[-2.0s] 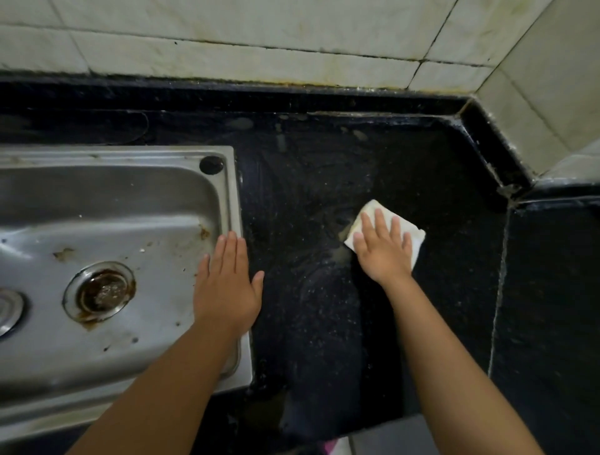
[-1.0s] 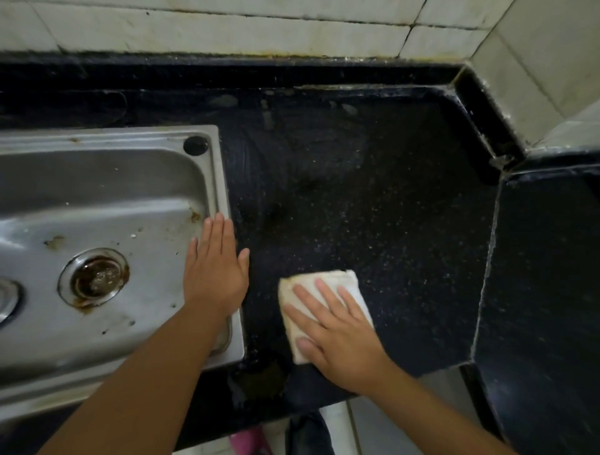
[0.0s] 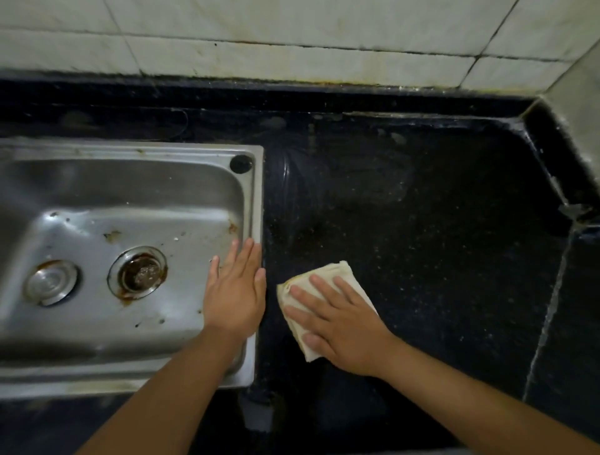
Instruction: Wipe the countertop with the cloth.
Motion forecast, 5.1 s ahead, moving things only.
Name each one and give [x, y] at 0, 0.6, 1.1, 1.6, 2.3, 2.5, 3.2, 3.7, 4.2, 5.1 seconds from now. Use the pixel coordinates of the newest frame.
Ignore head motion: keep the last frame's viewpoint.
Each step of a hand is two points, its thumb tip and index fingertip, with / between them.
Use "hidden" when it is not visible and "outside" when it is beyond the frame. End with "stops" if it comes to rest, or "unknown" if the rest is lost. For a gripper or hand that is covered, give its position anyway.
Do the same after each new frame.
white folded cloth: [326, 308] [300, 216] [440, 193] [439, 227] [481, 218] [473, 170] [395, 190] [357, 134] [347, 173] [337, 143]
left hand: [259, 271]/[255, 233] [259, 269]/[256, 235] [259, 268]/[250, 257] [294, 206]/[276, 188] [312, 200]/[291, 173] [328, 195]/[310, 169] [336, 196]/[309, 172] [331, 188]/[309, 165] [288, 191]/[262, 178] [281, 206]/[259, 196]
right hand: [305, 317]/[295, 302] [275, 225]/[266, 209] [412, 184]/[420, 166] [410, 219]/[406, 213] [451, 214]/[445, 197] [447, 159]/[453, 145] [379, 197]/[354, 185] [335, 134]/[331, 116] [330, 185]/[309, 173] [317, 150]/[307, 135]

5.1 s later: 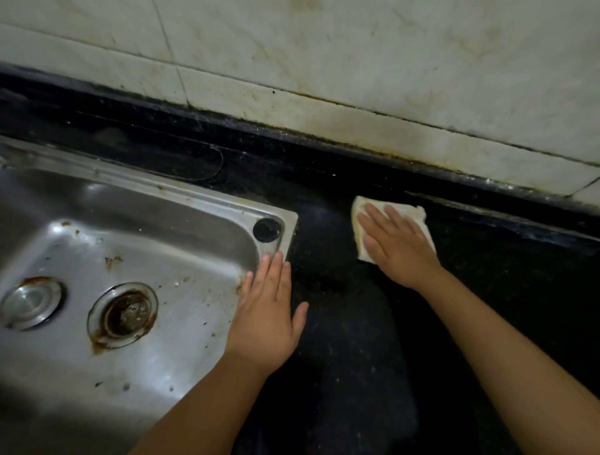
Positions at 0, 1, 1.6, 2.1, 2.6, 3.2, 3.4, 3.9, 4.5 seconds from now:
white folded cloth: [392, 232] [351, 226] [482, 316] outside outside outside outside outside outside
left hand: [300, 300]/[279, 272] [306, 302]/[285, 248] [303, 294]/[287, 251] outside/[294, 413] outside outside outside outside outside
right hand: [364, 236]/[356, 210] [327, 223]/[309, 209] [446, 316]/[444, 280] outside outside outside outside outside outside

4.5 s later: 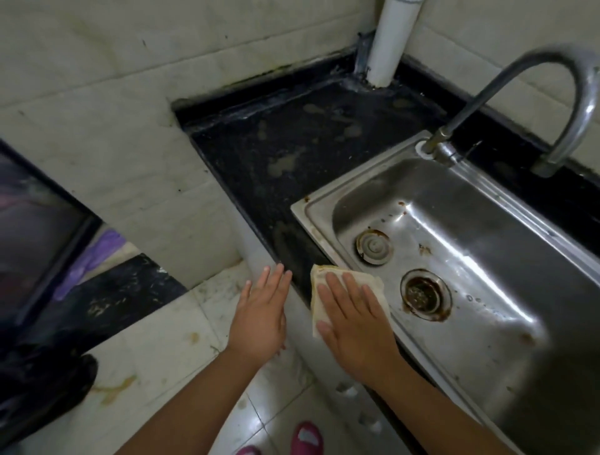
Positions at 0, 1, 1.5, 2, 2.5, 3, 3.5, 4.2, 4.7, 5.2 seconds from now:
white folded cloth: [349, 302] [333, 305] [283, 230] [322, 294] [248, 188] [302, 162] [267, 198] [281, 177] [291, 162] [267, 185]
left hand: [273, 311]/[283, 281] [372, 315]/[331, 279] [305, 232]/[284, 206] [343, 313]/[327, 282] [273, 193]/[263, 170] [319, 172]/[327, 150] [282, 206]/[289, 200] [289, 185]/[305, 172] [209, 180]/[211, 175] [201, 150]/[208, 162]
right hand: [326, 308]/[330, 284] [418, 366]/[428, 343] [398, 313]/[389, 308] [386, 318]/[394, 304] [336, 241]/[345, 248] [331, 232]/[345, 226] [332, 231]/[342, 228] [331, 227]/[345, 233] [265, 141]/[289, 138] [247, 162]/[268, 173]

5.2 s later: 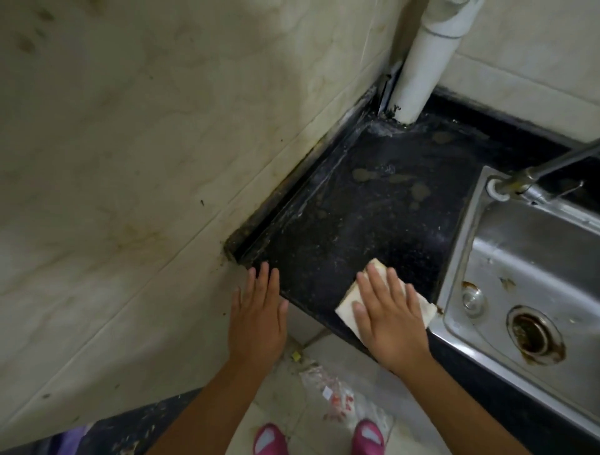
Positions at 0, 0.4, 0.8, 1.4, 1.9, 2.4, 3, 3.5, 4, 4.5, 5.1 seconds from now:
white folded cloth: [385, 307] [306, 261] [335, 245] [378, 211] [414, 239] [399, 240] [345, 204] [343, 189] [433, 202] [417, 212] [393, 167]
left hand: [281, 286]/[273, 283] [266, 292]/[254, 273] [255, 304]/[247, 277] [328, 274]/[307, 243] [350, 263]/[330, 225] [344, 263]/[322, 248] [342, 256]/[320, 248] [346, 253]/[313, 250] [346, 253]/[312, 255] [350, 217]/[338, 199] [371, 201]/[352, 191]
right hand: [357, 290]/[360, 278] [278, 258]/[278, 226] [308, 234]/[317, 207] [352, 204]/[355, 181] [392, 233]/[388, 210] [386, 248]/[368, 213] [325, 200]/[321, 187] [324, 187]/[320, 164] [412, 198]/[405, 181] [403, 205]/[386, 201] [379, 164]/[378, 145]

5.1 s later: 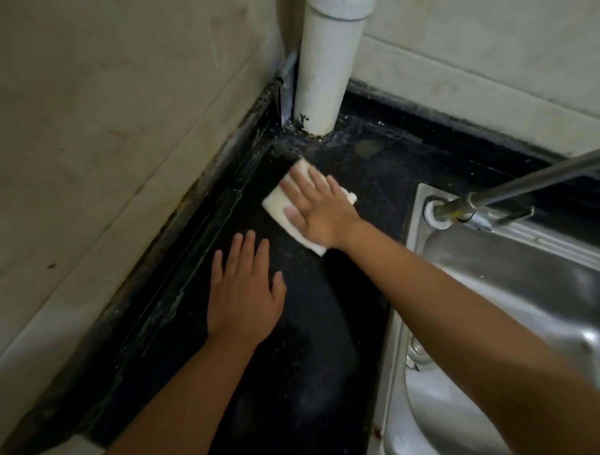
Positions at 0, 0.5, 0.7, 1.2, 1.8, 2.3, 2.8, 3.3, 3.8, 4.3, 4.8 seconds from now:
white folded cloth: [308, 205] [325, 223] [340, 237] [345, 239] [361, 156] [371, 183] [368, 198] [389, 164] [361, 259] [334, 347] [330, 343]
left hand: [278, 271]/[260, 244] [283, 273]/[263, 232] [284, 269]/[264, 228] [351, 250]/[344, 217] [382, 171]/[384, 149] [383, 204]/[394, 179] [385, 224]/[391, 196] [403, 182]/[407, 158] [374, 287]/[376, 256] [345, 368]/[339, 321] [247, 391]/[238, 361]
right hand: [289, 204]/[286, 173] [303, 218]/[304, 187] [354, 252]/[351, 212] [392, 277]/[416, 248] [386, 279]/[404, 260] [396, 269]/[411, 252] [387, 280]/[407, 259] [389, 280]/[407, 258] [420, 286]/[424, 258] [450, 410]/[442, 367] [282, 348]/[288, 292]

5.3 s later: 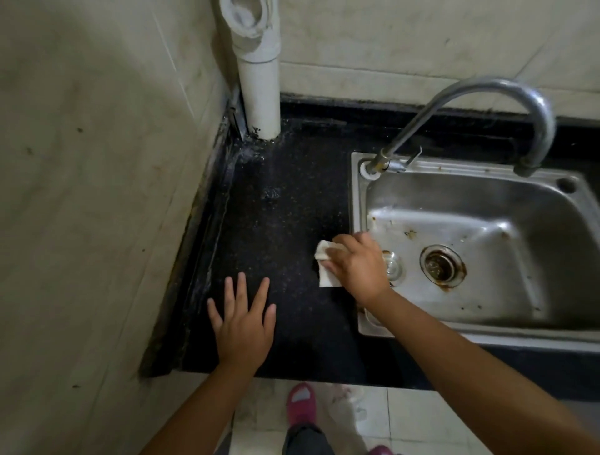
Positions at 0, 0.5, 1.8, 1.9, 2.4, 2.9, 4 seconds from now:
white folded cloth: [339, 263] [565, 263] [561, 157] [559, 157] [561, 162] [582, 161] [519, 152]
left hand: [276, 302]/[268, 308] [420, 264]/[406, 262] [517, 174]/[498, 151] [533, 173]/[502, 153] [528, 169]/[495, 150] [522, 169]/[488, 155] [514, 170]/[473, 159]
right hand: [322, 273]/[330, 264] [527, 254]/[532, 258] [558, 169]/[562, 160] [556, 175]/[562, 170] [561, 154]/[550, 161] [568, 162]/[555, 148] [506, 153]/[490, 141]

